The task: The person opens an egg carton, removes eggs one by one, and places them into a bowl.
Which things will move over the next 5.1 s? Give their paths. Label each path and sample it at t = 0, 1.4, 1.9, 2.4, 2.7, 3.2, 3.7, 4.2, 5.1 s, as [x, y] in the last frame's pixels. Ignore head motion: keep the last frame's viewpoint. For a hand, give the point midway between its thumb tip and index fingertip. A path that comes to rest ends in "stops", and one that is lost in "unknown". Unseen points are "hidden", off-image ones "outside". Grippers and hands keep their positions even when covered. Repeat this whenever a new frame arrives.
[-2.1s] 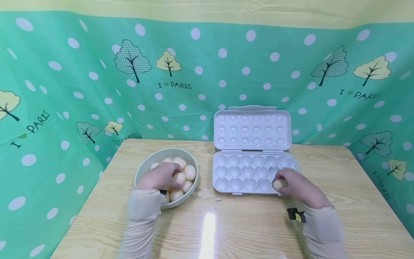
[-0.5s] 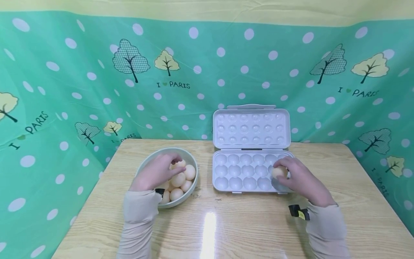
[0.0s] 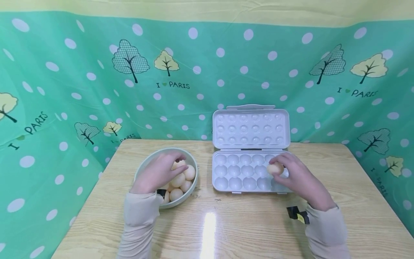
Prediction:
pale brown egg: [275, 169] [255, 169] [244, 172] [236, 176] [233, 178] [229, 180] [228, 179] [222, 176] [199, 163]
left hand: [185, 165] [208, 167] [218, 171] [224, 174] [228, 177] [231, 179] [231, 179] [224, 178] [201, 164]
right hand: [271, 172] [252, 173] [241, 177] [233, 179] [229, 181] [224, 181] [225, 181] [230, 178] [256, 171]

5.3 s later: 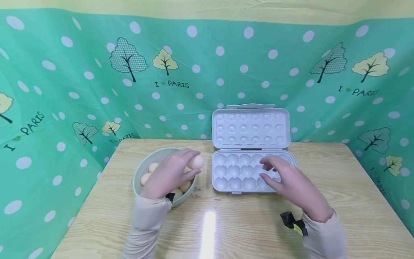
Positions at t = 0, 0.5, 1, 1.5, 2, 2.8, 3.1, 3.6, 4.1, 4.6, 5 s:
pale brown egg: [195, 162] [187, 159] [181, 159] [177, 166] [175, 168] [174, 168] [173, 167] [171, 169] [169, 171] stops
left hand: [197, 163] [188, 161] [182, 160] [178, 171] [177, 172] [174, 169] [173, 166] [170, 172] [168, 173] [171, 171] [172, 172]
right hand: [259, 171] [268, 172] [273, 172] [275, 179] [277, 184] [275, 187] [277, 186] [278, 184] [286, 183] stops

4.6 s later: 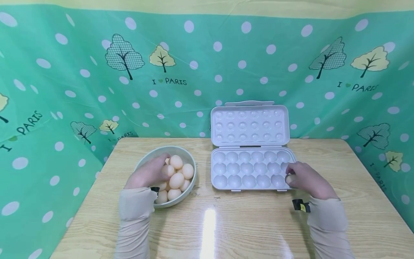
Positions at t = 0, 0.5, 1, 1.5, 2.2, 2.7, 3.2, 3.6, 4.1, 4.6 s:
pale brown egg: [290, 179] [289, 179] [291, 175] [289, 170] [285, 165] [279, 163] [271, 163] [265, 164] [258, 165] [246, 167]
left hand: [169, 169] [170, 170] [165, 167] [167, 163] [177, 160] [188, 158] [197, 159] [205, 162] [212, 166] [216, 168]
right hand: [287, 180] [286, 180] [287, 178] [285, 174] [280, 168] [274, 166] [267, 163] [261, 164] [253, 168] [242, 171]

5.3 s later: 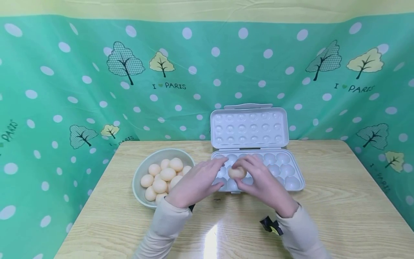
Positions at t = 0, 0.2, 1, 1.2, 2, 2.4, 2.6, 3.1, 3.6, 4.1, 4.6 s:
pale brown egg: [237, 173] [236, 173] [231, 176] [230, 176] [228, 175] [224, 173] [222, 172] [214, 167] [206, 163] [200, 160] [190, 158]
left hand: [224, 172] [225, 173] [228, 175] [229, 175] [228, 175] [225, 174] [222, 174] [212, 168] [205, 166] [199, 161] [191, 160]
right hand: [232, 177] [230, 178] [225, 180] [224, 179] [223, 178] [226, 177] [227, 177] [233, 174] [244, 170] [263, 165] [270, 168]

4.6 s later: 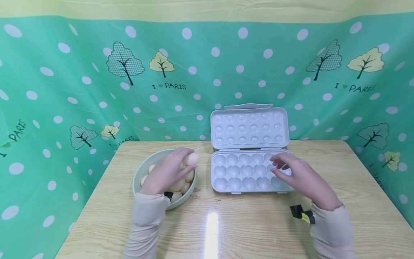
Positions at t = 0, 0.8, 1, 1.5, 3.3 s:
pale brown egg: [191, 159] [179, 157] [178, 158] [176, 159] hidden
left hand: [191, 161] [179, 158] stops
right hand: [270, 168] [279, 173] [279, 176] [283, 178] unknown

